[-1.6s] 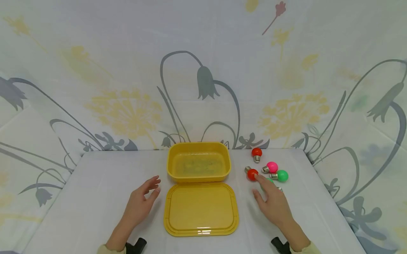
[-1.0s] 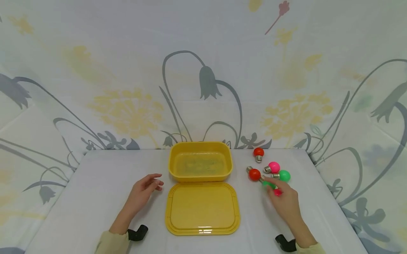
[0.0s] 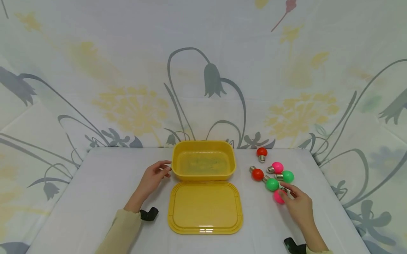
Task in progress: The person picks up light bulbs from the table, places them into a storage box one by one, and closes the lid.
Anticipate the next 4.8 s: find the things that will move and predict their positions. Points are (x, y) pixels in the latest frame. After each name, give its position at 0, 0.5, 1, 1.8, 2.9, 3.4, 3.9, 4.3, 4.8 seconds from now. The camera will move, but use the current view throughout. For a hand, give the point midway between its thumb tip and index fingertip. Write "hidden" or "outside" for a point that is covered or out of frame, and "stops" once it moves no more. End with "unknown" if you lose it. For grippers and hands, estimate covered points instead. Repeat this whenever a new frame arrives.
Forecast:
pink light bulb: (279, 195) (279, 196) (278, 196) (278, 197) (283, 194) (283, 185) (277, 179) (272, 177) (261, 170)
left hand: (173, 165) (175, 162) (177, 161) (183, 160) stops
right hand: (281, 186) (282, 191) (279, 192) (279, 192) (283, 190) (284, 182) (280, 176) (274, 173) (263, 166)

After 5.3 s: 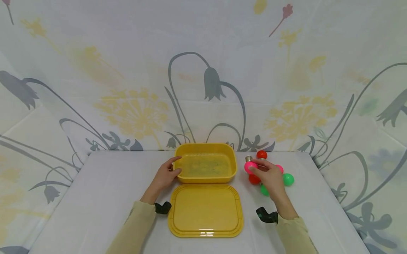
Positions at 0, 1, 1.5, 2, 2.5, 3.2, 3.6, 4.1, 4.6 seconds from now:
pink light bulb: (251, 167) (239, 158) (231, 157) (224, 154) (217, 150) (210, 148) (206, 148) (201, 150) (199, 158)
right hand: (252, 162) (240, 156) (232, 154) (225, 152) (218, 147) (211, 145) (207, 145) (202, 148) (200, 155)

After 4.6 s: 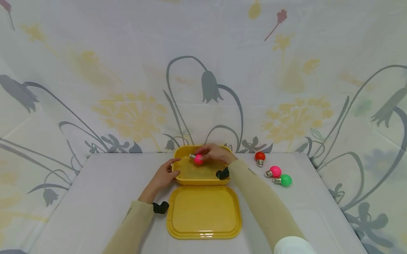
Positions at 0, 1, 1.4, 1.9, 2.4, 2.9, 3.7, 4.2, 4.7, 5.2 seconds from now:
right hand: (198, 157) (197, 159) (197, 159) (199, 157) (205, 154) (212, 152) (225, 156) (236, 159) (248, 164) (256, 170)

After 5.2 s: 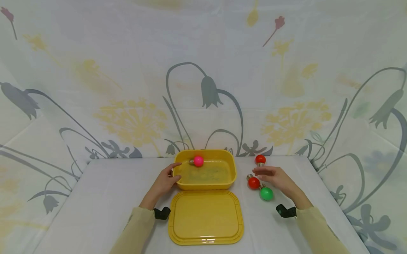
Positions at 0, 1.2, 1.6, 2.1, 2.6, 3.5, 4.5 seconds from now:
red light bulb: (253, 183) (252, 183) (251, 182) (249, 182) (248, 183) (249, 182) (250, 174)
right hand: (257, 173) (257, 181) (256, 181) (252, 180) (248, 180) (249, 179) (251, 172)

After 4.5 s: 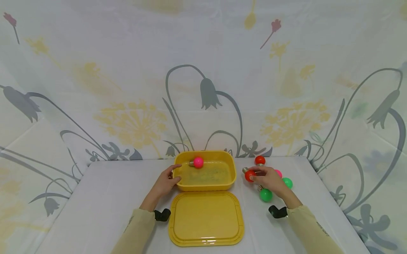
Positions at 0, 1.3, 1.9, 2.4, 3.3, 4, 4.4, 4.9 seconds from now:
red light bulb: (249, 175) (246, 169) (242, 166) (239, 164) (230, 162) (218, 160) (212, 159) (210, 161)
right hand: (251, 173) (246, 167) (243, 164) (239, 163) (231, 161) (220, 159) (213, 157) (210, 158)

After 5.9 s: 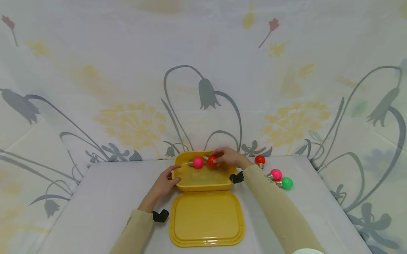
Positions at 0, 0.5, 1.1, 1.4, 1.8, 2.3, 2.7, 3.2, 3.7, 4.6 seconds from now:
left hand: (183, 172) (183, 171) (182, 172) (182, 171) (181, 169) (180, 169) (180, 166) (179, 168) (178, 162) (177, 158)
right hand: (213, 159) (213, 160) (213, 162) (213, 162) (213, 162) (213, 163) (214, 162) (213, 159) (214, 156) (236, 152)

